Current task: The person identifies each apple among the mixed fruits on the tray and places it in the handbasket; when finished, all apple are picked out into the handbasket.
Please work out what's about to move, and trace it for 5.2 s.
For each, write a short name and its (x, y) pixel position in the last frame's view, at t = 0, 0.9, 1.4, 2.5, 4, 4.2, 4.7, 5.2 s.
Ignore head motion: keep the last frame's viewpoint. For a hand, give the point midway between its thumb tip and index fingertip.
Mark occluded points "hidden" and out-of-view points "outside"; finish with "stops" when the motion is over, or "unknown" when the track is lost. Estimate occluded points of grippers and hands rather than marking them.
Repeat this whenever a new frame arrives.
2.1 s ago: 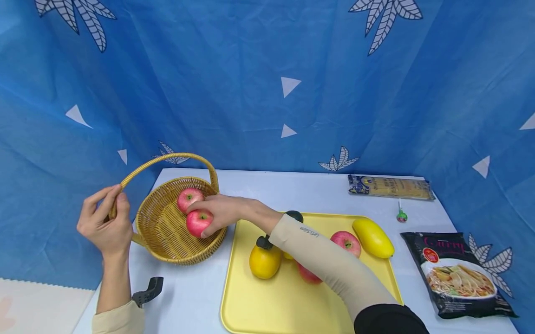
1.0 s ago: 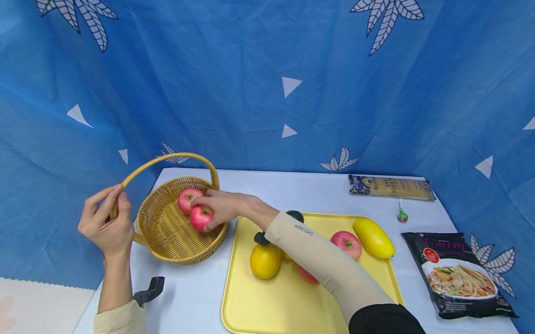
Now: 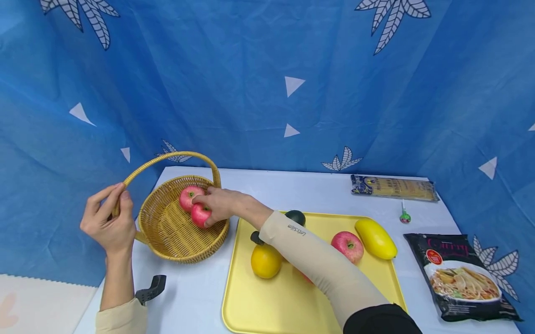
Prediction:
right hand: (194, 216) (196, 219) (198, 220) (198, 217) (207, 210) (211, 207) (227, 202) (249, 201)

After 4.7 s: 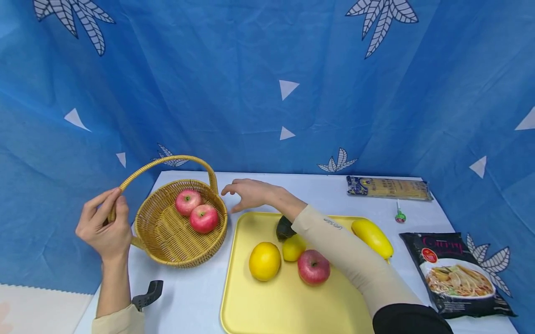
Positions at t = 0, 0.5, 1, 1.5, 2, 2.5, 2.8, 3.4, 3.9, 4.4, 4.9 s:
right hand: (224, 205) (245, 204) (270, 215) (290, 231) (303, 258) (305, 269) (305, 271) (307, 274) (308, 280) stops

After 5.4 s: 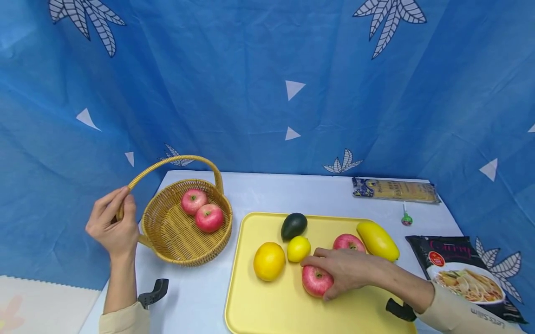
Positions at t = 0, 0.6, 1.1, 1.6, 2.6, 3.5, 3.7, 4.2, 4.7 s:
red apple: (318, 279) (317, 279) (316, 281) (314, 281) (306, 277) (293, 270) (291, 269) (284, 263) (277, 258)
right hand: (312, 286) (311, 285) (309, 287) (308, 289) (299, 285) (284, 277) (283, 276) (275, 270) (268, 265)

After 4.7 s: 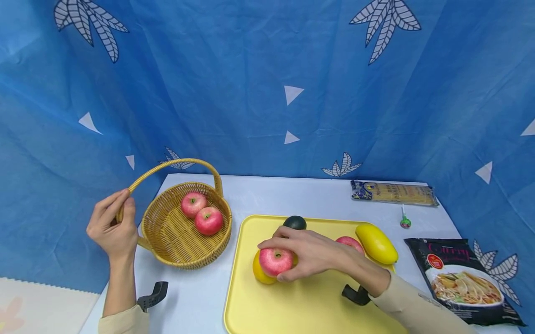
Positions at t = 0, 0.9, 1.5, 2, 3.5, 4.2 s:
red apple: (276, 260) (265, 254) (251, 245) (237, 240) (206, 231) (203, 235)
right hand: (267, 266) (255, 260) (241, 251) (227, 246) (197, 236) (194, 240)

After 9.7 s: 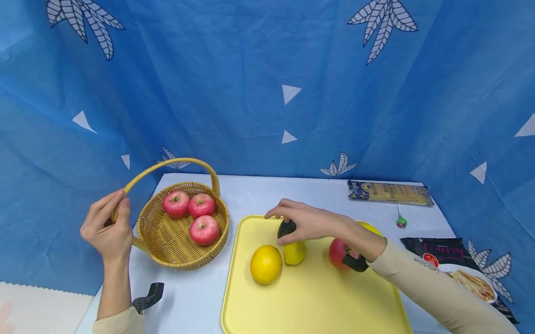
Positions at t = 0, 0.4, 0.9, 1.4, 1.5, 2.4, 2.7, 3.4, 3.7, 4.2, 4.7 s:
red apple: (342, 254) (342, 254) (342, 254) (345, 251) (345, 251) (344, 252) (344, 252) (343, 253) (341, 251) (337, 247) (329, 242)
right hand: (270, 233) (305, 233) (336, 238) (342, 252) (342, 254) (338, 258) (337, 258) (336, 258) (335, 255) (329, 251) (321, 248)

